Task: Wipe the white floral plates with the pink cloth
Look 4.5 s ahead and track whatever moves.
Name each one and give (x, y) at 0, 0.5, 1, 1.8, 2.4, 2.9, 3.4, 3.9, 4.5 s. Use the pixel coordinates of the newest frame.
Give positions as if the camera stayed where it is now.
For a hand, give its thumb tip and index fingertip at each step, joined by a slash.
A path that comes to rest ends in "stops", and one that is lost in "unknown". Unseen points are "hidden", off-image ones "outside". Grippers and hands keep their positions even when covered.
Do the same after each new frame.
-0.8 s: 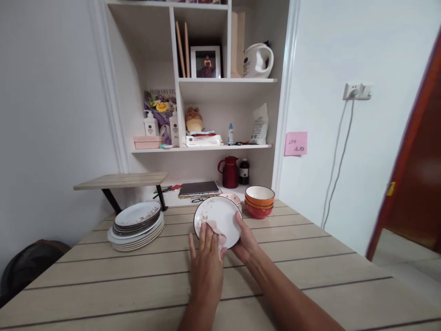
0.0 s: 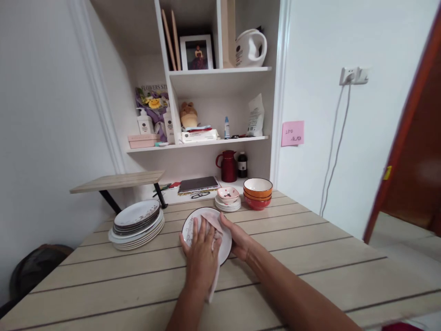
white floral plate with dark rim: (207, 237) (224, 214) (213, 235) (212, 233) (213, 237) (208, 241) (212, 220) (206, 231) (215, 229)
pink cloth: (211, 235) (218, 236) (204, 244) (224, 242) (202, 236) (213, 243) (202, 234) (213, 257) hidden
left hand: (215, 239)/(216, 225) (221, 242)/(226, 229) (208, 237)/(203, 227) (233, 255)/(233, 231) (207, 237)/(199, 225) (220, 242)/(222, 222) (207, 235)/(197, 221) (209, 237)/(208, 219) unknown
right hand: (220, 214)/(206, 223) (241, 200)/(225, 202) (222, 212)/(212, 221) (223, 211)/(213, 222) (221, 215)/(211, 223) (218, 217)/(208, 222) (226, 207)/(214, 210) (219, 214)/(207, 218) (225, 215)/(216, 222)

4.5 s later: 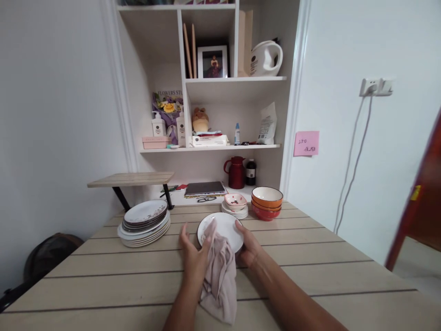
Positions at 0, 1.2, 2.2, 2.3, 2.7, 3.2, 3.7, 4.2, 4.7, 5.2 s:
white floral plate with dark rim: (220, 234) (219, 239) (221, 246) (222, 246) (221, 245) (210, 240) (229, 249) (230, 250) (205, 239) (201, 243)
pink cloth: hidden (225, 274) (226, 263) (228, 258) (226, 271) (232, 266) (224, 262) (224, 264) (224, 260) (216, 242)
right hand: (232, 222)/(221, 228) (213, 251)/(203, 230) (223, 232)/(218, 216) (230, 227)/(226, 216) (212, 247)/(204, 240) (228, 237)/(219, 230) (222, 232)/(215, 225) (224, 229)/(215, 215) (226, 229)/(216, 216) (230, 256)/(216, 228)

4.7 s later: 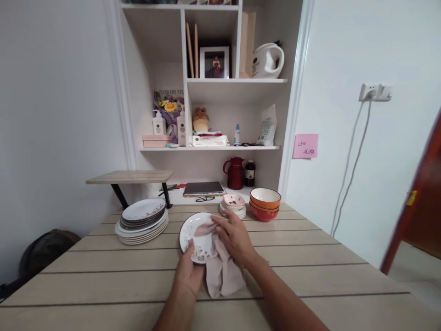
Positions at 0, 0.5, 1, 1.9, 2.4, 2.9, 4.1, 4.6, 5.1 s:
white floral plate with dark rim: (203, 238) (199, 242) (207, 243) (210, 241) (205, 241) (223, 251) (222, 251) (225, 252) (208, 240)
pink cloth: (220, 259) (214, 242) (229, 229) (204, 244) (216, 245) (216, 235) (220, 229) (224, 227) (225, 227)
left hand: (199, 240)/(202, 233) (194, 242)/(194, 236) (200, 242)/(204, 237) (204, 240)/(208, 235) (199, 239)/(202, 233) (209, 238)/(220, 235) (213, 241)/(216, 234) (216, 243)/(217, 236) (201, 239)/(204, 232)
right hand: (223, 229)/(214, 216) (227, 256)/(214, 228) (232, 222)/(230, 220) (209, 250)/(200, 237) (223, 248)/(217, 243) (219, 228)/(217, 229) (226, 233)/(216, 228) (227, 226)/(225, 218) (224, 230)/(227, 218)

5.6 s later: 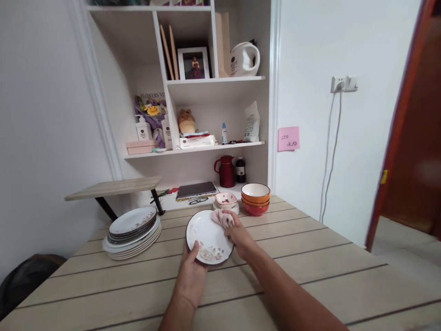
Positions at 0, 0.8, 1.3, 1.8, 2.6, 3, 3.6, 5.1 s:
white floral plate with dark rim: (209, 237) (219, 265) (216, 263) (197, 247) (223, 272) (222, 269) (221, 268) (222, 261)
pink cloth: (223, 219) (217, 227) (216, 230) (213, 229) (216, 231) (218, 226) (219, 236) (223, 224)
left hand: (201, 241)/(199, 231) (205, 248)/(209, 245) (203, 248)/(211, 248) (186, 249)/(191, 243) (212, 250)/(214, 248) (207, 249)/(209, 248) (206, 249)/(209, 247) (210, 250)/(213, 243)
right hand: (226, 235)/(222, 214) (225, 242)/(214, 223) (225, 243)/(217, 228) (210, 241)/(213, 221) (226, 243)/(214, 226) (223, 240)/(215, 223) (214, 231)/(222, 233) (222, 228)/(222, 219)

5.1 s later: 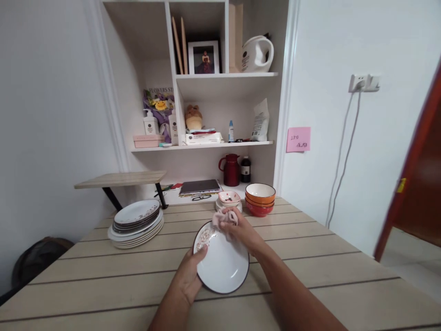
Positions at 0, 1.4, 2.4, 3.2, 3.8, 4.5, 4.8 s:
white floral plate with dark rim: (221, 257) (211, 248) (215, 250) (212, 247) (217, 254) (210, 250) (212, 252)
pink cloth: (225, 221) (205, 245) (204, 232) (205, 232) (210, 231) (203, 239) (209, 248)
left hand: (211, 245)/(213, 239) (199, 238)/(205, 233) (201, 239)/(207, 233) (194, 236)/(205, 232) (195, 236)/(212, 231) (204, 241)/(205, 233) (202, 239)/(208, 234)
right hand: (223, 225)/(224, 216) (216, 250)/(202, 227) (207, 243)/(199, 236) (220, 236)/(211, 226) (216, 229)/(209, 220) (219, 255)/(204, 221) (218, 262)/(205, 240)

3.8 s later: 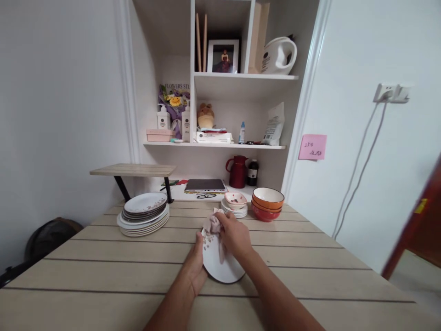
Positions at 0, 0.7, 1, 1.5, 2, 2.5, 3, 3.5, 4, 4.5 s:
white floral plate with dark rim: (223, 252) (215, 248) (217, 249) (217, 249) (210, 244) (214, 244) (222, 250) (214, 244) (221, 248) (214, 243)
pink cloth: (216, 229) (209, 236) (215, 246) (218, 227) (213, 255) (219, 233) (208, 246) (215, 251) (205, 241) (224, 240)
left hand: (202, 231)/(218, 229) (211, 238)/(211, 230) (208, 236)/(213, 232) (205, 235)/(210, 232) (197, 233)/(207, 230) (201, 232)/(209, 229) (204, 231)/(216, 229) (199, 232)/(212, 230) (197, 230)/(214, 228) (195, 231)/(208, 229)
right hand: (222, 228)/(215, 217) (224, 253)/(212, 219) (223, 260)/(211, 237) (227, 235)/(222, 224) (220, 259)/(204, 250) (221, 231)/(220, 225) (212, 239)/(204, 234) (217, 243)/(212, 238) (211, 245)/(201, 232) (232, 246)/(224, 237)

